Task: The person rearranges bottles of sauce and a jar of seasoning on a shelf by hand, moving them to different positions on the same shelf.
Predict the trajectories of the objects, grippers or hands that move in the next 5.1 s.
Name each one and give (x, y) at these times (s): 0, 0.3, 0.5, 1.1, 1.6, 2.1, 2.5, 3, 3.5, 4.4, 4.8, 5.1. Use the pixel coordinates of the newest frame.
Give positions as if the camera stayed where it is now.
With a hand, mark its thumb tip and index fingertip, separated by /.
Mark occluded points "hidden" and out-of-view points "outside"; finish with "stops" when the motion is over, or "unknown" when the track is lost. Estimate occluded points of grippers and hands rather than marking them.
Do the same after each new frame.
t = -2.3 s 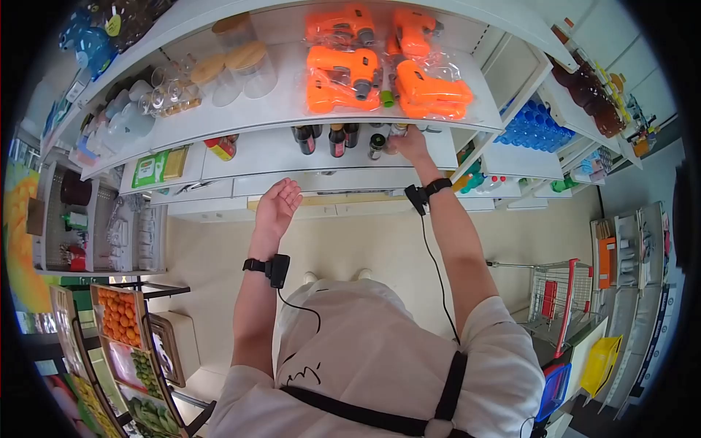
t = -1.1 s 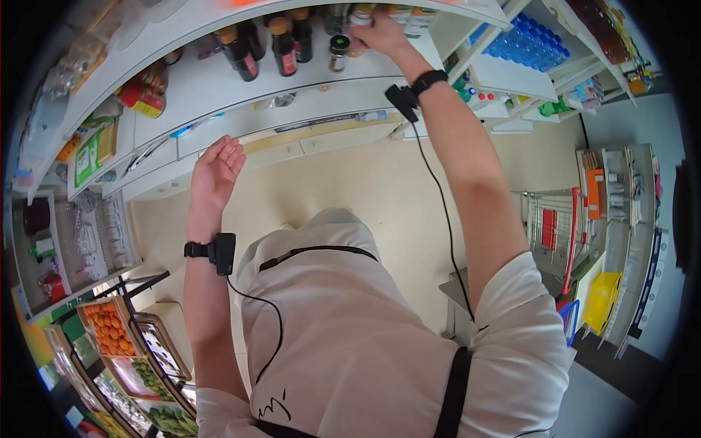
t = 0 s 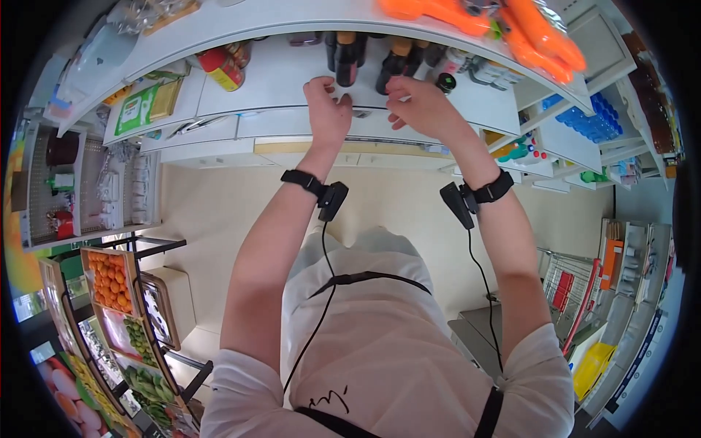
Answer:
dark sauce bottle with white and red label: (346, 60) (345, 53) (334, 55) (296, 59) stops
dark sauce bottle with white and red label: (333, 50) (333, 50) (334, 51) (338, 55) (336, 56) (330, 59) (327, 60) (319, 58) stops
dark sauce bottle with white and red label: hidden hidden hidden (342, 45) (342, 45) (342, 45) (342, 45) (342, 45) (356, 40) (340, 51) stops
left hand: (353, 98)/(337, 82) (354, 72)/(331, 56) (343, 75)/(324, 58) (305, 79)/(290, 58) (301, 76)/(287, 57) (301, 76)/(290, 56) (301, 76)/(290, 58) (299, 75)/(289, 53) (295, 87)/(279, 62) (300, 83)/(284, 60) (300, 81)/(287, 58) (291, 94)/(284, 76)
right hand: (391, 103)/(392, 88) (360, 98)/(367, 79) (360, 102)/(368, 82) (334, 71)/(351, 53) (321, 66)/(344, 59) (317, 73)/(342, 59) (320, 76)/(340, 63) (315, 77)/(332, 60) (345, 51)/(376, 48) (335, 68)/(360, 43) (338, 68)/(355, 43) (376, 104)/(386, 72)

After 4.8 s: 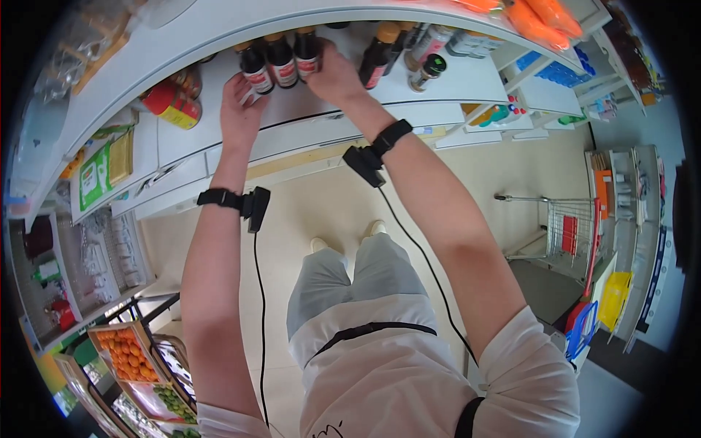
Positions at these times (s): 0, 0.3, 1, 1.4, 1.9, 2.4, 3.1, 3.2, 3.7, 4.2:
dark sauce bottle with red label and tan cap: (378, 56) (378, 56) (373, 58) (343, 70) stops
dark sauce bottle with red label and tan cap: (394, 46) (394, 46) (389, 51) (359, 53) (352, 43) stops
dark sauce bottle with red label and tan cap: hidden hidden hidden hidden hidden (375, 9) (375, 9) (375, 9) (378, 29) (382, 54)
left hand: (267, 96)/(246, 74) (261, 114)/(247, 96) (375, 86)/(359, 55) (348, 96)/(332, 62) (346, 100)/(321, 68) (347, 122)/(319, 91) (335, 128)/(306, 99) (329, 134)/(299, 104) (321, 130)/(292, 100) (329, 124)/(306, 90)
right hand: (308, 72)/(320, 38) (366, 105)/(370, 66) (383, 75)/(391, 54) (358, 77)/(363, 59) (444, 85)/(441, 66) (430, 26)/(441, 17) (394, 14)/outside (379, 2)/outside outside (395, 40)/(396, 19)

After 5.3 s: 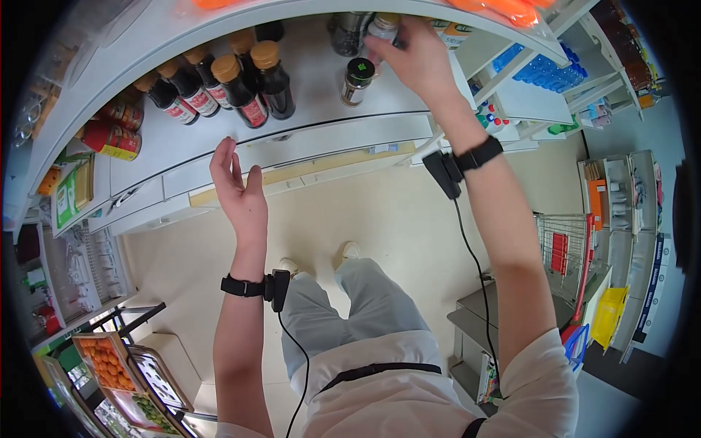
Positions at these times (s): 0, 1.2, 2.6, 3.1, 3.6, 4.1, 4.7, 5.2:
clear seasoning jar with pink label: (380, 35) (298, 24) (312, 37) (312, 37) (312, 37) (331, 36) (313, 31) (313, 31)
left hand: (255, 168)/(229, 140) (251, 176)/(221, 150) (258, 171)/(231, 140) (268, 171)/(243, 139) (308, 163)/(289, 125) (339, 152)/(327, 112) (309, 162)/(295, 125) (254, 145)/(231, 121)
right hand: (378, 37)/(397, 23) (269, 41)/(275, 28) outside outside (364, 16)/(365, 4) (360, 9)/(356, 10) (326, 14)/(337, 15) (279, 119)/(290, 86)

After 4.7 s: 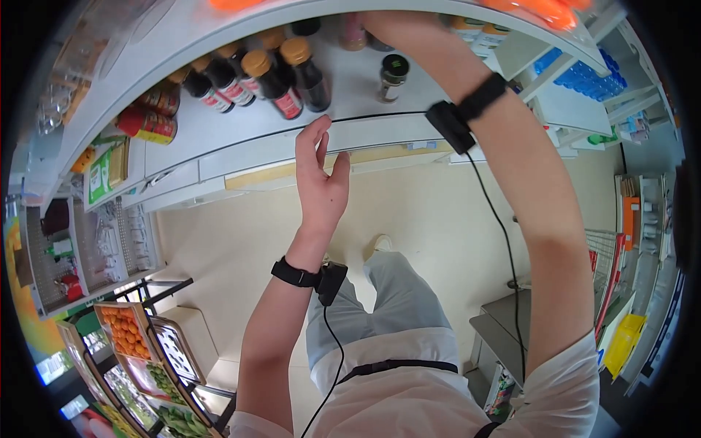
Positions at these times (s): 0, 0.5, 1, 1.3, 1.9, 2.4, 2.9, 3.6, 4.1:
dark sauce bottle with red label and tan cap: (275, 87) (275, 87) (280, 84) (286, 75) (291, 44) (294, 45) (300, 49) (288, 51) (298, 57)
dark sauce bottle with red label and tan cap: (308, 77) (308, 77) (310, 70) (316, 62) (321, 34) (319, 39) (325, 43) (333, 46) (336, 48)
left hand: (341, 156)/(328, 120) (288, 137)/(264, 113) (290, 110)/(269, 85) (299, 103)/(279, 76) (306, 66)/(278, 39) (315, 54)/(283, 35) (311, 61)/(287, 41) (300, 54)/(274, 38) (308, 70)/(281, 56)
right hand: (358, 9)/(369, 10) (312, 113)/(324, 80) (301, 102)/(312, 73) (310, 95)/(317, 67) (316, 52)/(325, 32) (319, 50)/(330, 30) (314, 56)/(337, 30) (322, 56)/(345, 35) (321, 59)/(348, 41)

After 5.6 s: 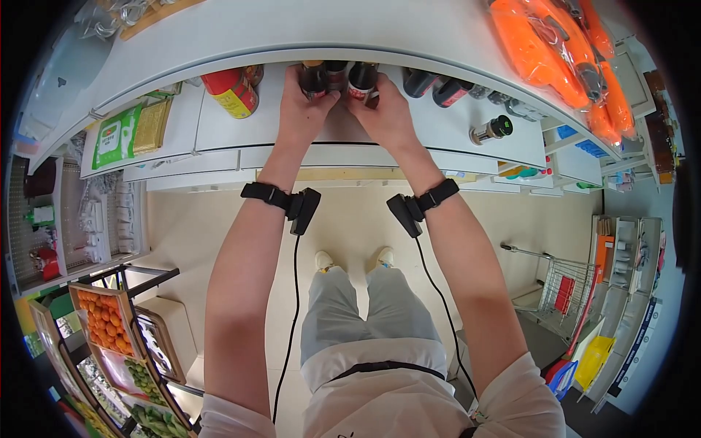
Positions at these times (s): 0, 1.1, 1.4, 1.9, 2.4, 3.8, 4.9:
dark sauce bottle with red label and tan cap: (417, 82) (417, 82) (417, 82) (423, 104) (466, 115) (486, 115) (486, 115)
dark sauce bottle with red label and tan cap: (450, 92) (450, 92) (452, 95) (449, 110) (536, 140) (532, 133) (532, 133)
left hand: (338, 92)/(311, 68) (327, 108)/(303, 84) (415, 113)/(401, 86) (430, 124)/(423, 101) (467, 133)/(465, 113) (452, 91)/(451, 82) (316, 106)/(294, 89)
right hand: (348, 100)/(366, 82) (411, 110)/(433, 87) (445, 95)/(471, 86) (445, 135)/(461, 123) (522, 148)/(532, 146) (500, 237)/(519, 213) (398, 130)/(404, 100)

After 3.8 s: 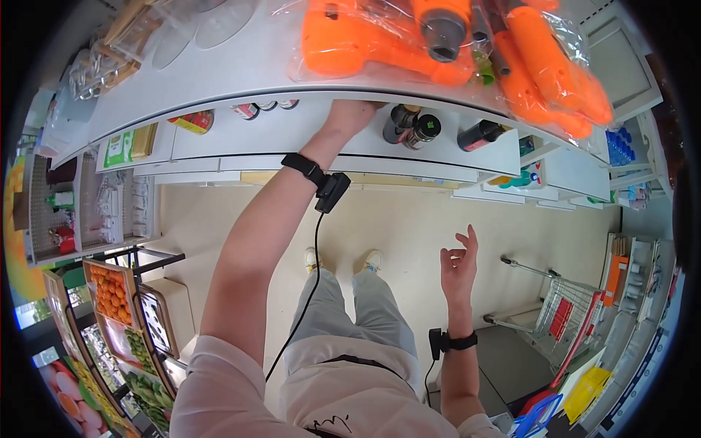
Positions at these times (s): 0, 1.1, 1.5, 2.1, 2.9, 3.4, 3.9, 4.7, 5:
dark sauce bottle with white and red label: (245, 111) (245, 111) (242, 103) (242, 104) (305, 63) (323, 72) (320, 72) (316, 71) (318, 67)
dark sauce bottle with white and red label: (266, 105) (266, 105) (263, 100) (264, 101) (329, 67) (343, 74) (342, 80) (343, 74) (342, 69)
dark sauce bottle with white and red label: (288, 104) (288, 104) (285, 94) (287, 97) (351, 70) (366, 71) (365, 79) (366, 76) (366, 70)
left hand: (379, 93)/(379, 84) (241, 125)/(223, 113) (251, 112)/(239, 93) (253, 109)/(253, 99) (323, 80)/(320, 65) (333, 73)/(334, 55) (335, 75)/(330, 61) (335, 81)/(329, 61) (323, 80)/(315, 59)
right hand: (444, 252)/(470, 227) (307, 140)/(311, 112) (272, 103)/(282, 85) (271, 103)/(283, 93) (332, 86)/(352, 69) (350, 74)/(377, 61) (353, 79)/(370, 69) (356, 81)/(381, 66) (353, 83)/(375, 71)

